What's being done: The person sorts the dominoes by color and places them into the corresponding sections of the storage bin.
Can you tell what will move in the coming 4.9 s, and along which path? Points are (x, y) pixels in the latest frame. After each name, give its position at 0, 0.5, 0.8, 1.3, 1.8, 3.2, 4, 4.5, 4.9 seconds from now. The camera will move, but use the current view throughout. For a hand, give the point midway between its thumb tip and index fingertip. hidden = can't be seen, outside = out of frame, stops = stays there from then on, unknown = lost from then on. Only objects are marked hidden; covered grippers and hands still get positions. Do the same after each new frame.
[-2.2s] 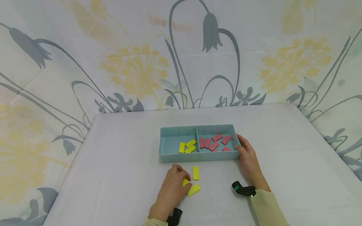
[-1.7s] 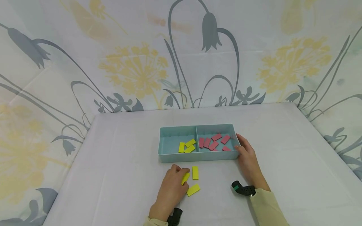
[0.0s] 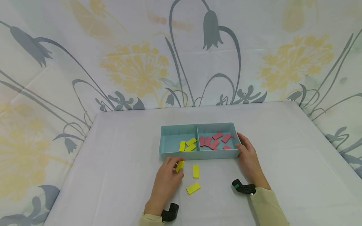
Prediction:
yellow domino: (180, 166) (177, 160) (177, 155) (177, 147) (179, 141) (182, 137) stops
left hand: (185, 164) (182, 158) (181, 152) (181, 145) (184, 139) (183, 137) (182, 137) stops

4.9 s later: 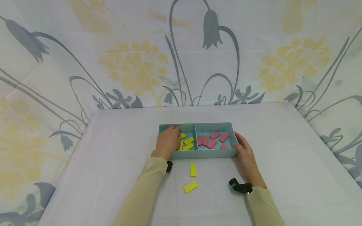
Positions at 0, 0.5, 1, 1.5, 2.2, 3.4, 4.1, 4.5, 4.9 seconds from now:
left hand: (182, 133) (184, 132) (188, 135) (190, 146) (192, 162) (194, 174) (196, 180) stops

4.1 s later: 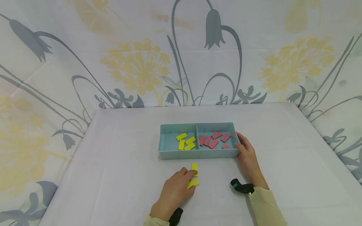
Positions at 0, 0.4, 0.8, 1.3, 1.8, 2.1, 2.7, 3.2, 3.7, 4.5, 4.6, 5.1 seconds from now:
yellow domino: (193, 184) (193, 183) (192, 181) (191, 177) (190, 174) (188, 169) (184, 162) (179, 155) (176, 146) (176, 139) stops
left hand: (197, 180) (197, 180) (196, 180) (195, 175) (195, 173) (192, 169) (187, 162) (183, 154) (180, 147) (178, 140) stops

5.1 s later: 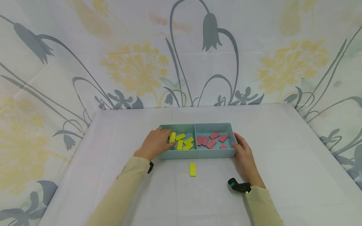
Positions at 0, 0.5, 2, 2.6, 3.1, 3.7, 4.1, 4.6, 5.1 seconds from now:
yellow domino: (173, 137) (174, 140) (174, 142) stops
left hand: (176, 139) (175, 146) (177, 138) (174, 135) (171, 137) (183, 150) (187, 159) (189, 163) (191, 166)

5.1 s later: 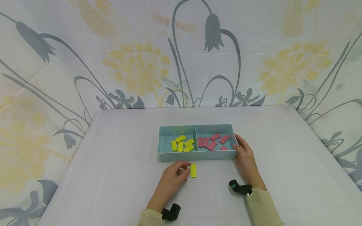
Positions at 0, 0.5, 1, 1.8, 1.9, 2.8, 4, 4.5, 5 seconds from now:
yellow domino: (193, 171) (193, 171) (194, 173) (193, 178) (192, 179) (190, 178) (188, 176) (185, 173) (183, 169)
left hand: (192, 167) (193, 167) (199, 173) (197, 177) (197, 177) (194, 179) (194, 176) (191, 173) (190, 170)

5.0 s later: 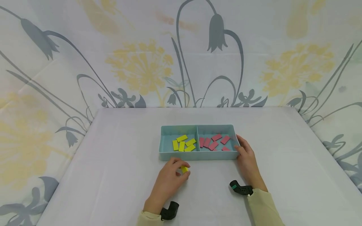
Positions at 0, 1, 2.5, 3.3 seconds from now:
yellow domino: (184, 169) (176, 148) hidden hidden
left hand: (191, 170) (181, 147) (175, 138) (176, 138)

